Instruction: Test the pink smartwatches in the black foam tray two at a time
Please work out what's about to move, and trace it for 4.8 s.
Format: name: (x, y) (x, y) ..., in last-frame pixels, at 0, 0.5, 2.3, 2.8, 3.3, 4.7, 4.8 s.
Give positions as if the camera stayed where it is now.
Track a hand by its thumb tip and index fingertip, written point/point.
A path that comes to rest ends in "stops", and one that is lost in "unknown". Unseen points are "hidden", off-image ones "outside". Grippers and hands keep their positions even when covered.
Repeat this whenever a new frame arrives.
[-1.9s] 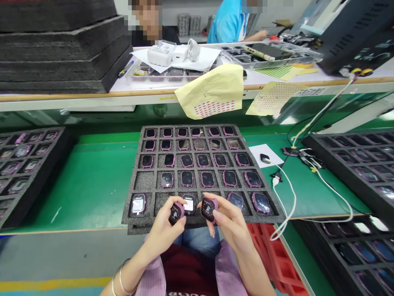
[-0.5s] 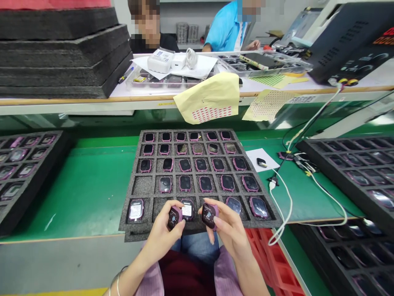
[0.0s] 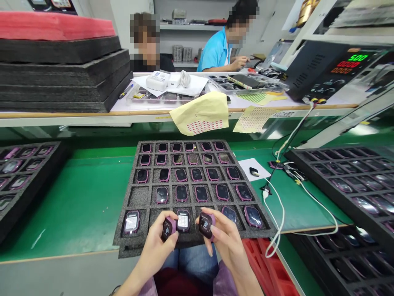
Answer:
pink smartwatch: (169, 229) (174, 221) hidden hidden (169, 221) (176, 222) (176, 223)
pink smartwatch: (206, 224) (198, 216) hidden hidden (200, 219) stops
left hand: (179, 229)/(177, 217) (175, 220)/(177, 202) unknown
right hand: (211, 224)/(202, 208) (198, 220)/(194, 196) unknown

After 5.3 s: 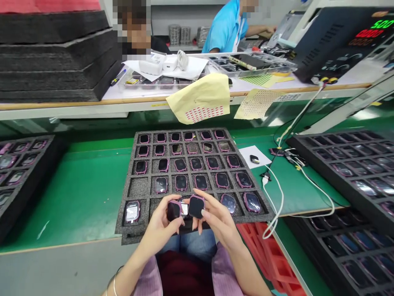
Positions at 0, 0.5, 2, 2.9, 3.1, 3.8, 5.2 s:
left hand: (182, 215)/(179, 196) (183, 214)/(180, 200) (181, 217)/(179, 206) (180, 215)/(177, 198) (181, 214)/(177, 191) (176, 212)/(179, 195) (170, 211)/(172, 193)
right hand: (201, 210)/(194, 189) (204, 214)/(195, 195) (205, 213)/(196, 198) (206, 214)/(197, 195) (202, 212)/(194, 194) (197, 212)/(192, 189) (219, 201)/(216, 187)

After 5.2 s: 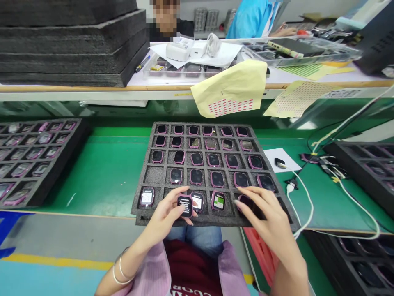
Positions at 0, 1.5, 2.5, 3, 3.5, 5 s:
pink smartwatch: (185, 206) (157, 201) stops
pink smartwatch: (245, 203) (234, 217) (255, 229) (246, 222) (247, 226) (249, 227)
pink smartwatch: hidden (272, 233) (350, 257) (312, 239) (317, 243) (324, 250)
left hand: (187, 204)/(190, 187) (242, 218)/(237, 214) (258, 231)/(247, 209) (246, 224)/(243, 204) (245, 228)/(246, 213) (247, 229)/(249, 214)
right hand: (240, 203)/(237, 188) (262, 228)/(264, 225) (324, 251)/(301, 223) (303, 236)/(281, 215) (299, 241)/(281, 219) (305, 242)/(288, 220)

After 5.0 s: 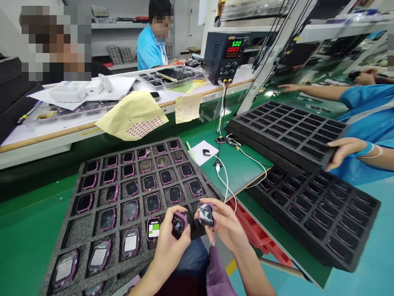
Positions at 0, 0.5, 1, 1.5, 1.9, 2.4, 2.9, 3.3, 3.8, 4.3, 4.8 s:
pink smartwatch: (179, 224) (179, 214) (179, 216) (179, 220) (178, 220) (180, 224) (180, 222) (182, 227) (180, 230) (178, 223) (184, 213)
pink smartwatch: (206, 215) (207, 206) (207, 208) (205, 212) (201, 212) (201, 214) (200, 213) (202, 216) (201, 218) (204, 215) (208, 209)
left hand: (186, 224)/(184, 209) (182, 218)/(178, 196) (184, 220)/(180, 200) (188, 222)/(185, 211) (187, 220)/(183, 206) (186, 224)/(185, 216) (187, 224)/(185, 218) (193, 224)/(187, 220) (194, 226)/(186, 221) (188, 221)/(183, 215) (185, 214)/(185, 198)
right hand: (212, 211)/(201, 199) (207, 212)/(203, 189) (208, 212)/(203, 191) (206, 215)/(199, 196) (202, 216)/(195, 198) (202, 218)/(195, 199) (202, 217)/(194, 200) (207, 222)/(197, 203) (209, 224)/(198, 204) (208, 219)/(200, 201) (205, 216)/(202, 194)

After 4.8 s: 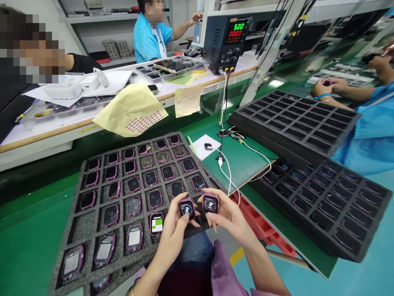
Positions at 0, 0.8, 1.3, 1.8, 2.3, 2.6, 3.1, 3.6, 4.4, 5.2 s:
pink smartwatch: (187, 209) (185, 214) (184, 214) (183, 214) (185, 226) (187, 225) (185, 218) (185, 219) (184, 219) (182, 214)
pink smartwatch: (211, 204) (209, 203) (214, 200) (203, 206) stops
pink smartwatch: (198, 183) (198, 183) (198, 183) (199, 183) (212, 189) (211, 197) (214, 201) stops
left hand: (188, 209)/(187, 194) (194, 217)/(188, 202) (193, 214)/(186, 200) (193, 215)/(185, 200) (200, 225)/(191, 214) (201, 223)/(193, 214) (195, 218)/(190, 207) (190, 221)/(191, 212) (190, 219)/(190, 212) (192, 217)/(186, 203)
right hand: (208, 211)/(204, 189) (213, 208)/(205, 186) (209, 213)/(207, 185) (201, 194)/(195, 182) (206, 192)/(206, 187) (223, 200)/(208, 181) (222, 199)/(210, 186) (217, 202)/(207, 189) (219, 203)/(208, 189) (217, 201)/(205, 186)

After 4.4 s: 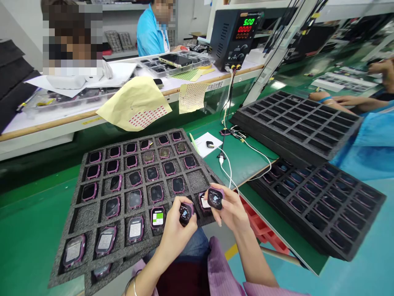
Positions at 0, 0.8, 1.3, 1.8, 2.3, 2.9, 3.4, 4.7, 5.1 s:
left hand: (191, 214)/(192, 207) (194, 212)/(189, 198) (189, 210)/(192, 193) (194, 212)/(194, 196) (191, 219)/(190, 210) (190, 217)/(190, 208) (190, 218)/(190, 209) (189, 214)/(186, 208) (192, 209)/(190, 193)
right hand: (221, 199)/(211, 186) (220, 197)/(208, 182) (214, 204)/(208, 181) (212, 203)/(209, 182) (221, 205)/(211, 190) (222, 206)/(211, 190) (222, 206)/(209, 191) (221, 205)/(210, 190) (214, 206)/(207, 186)

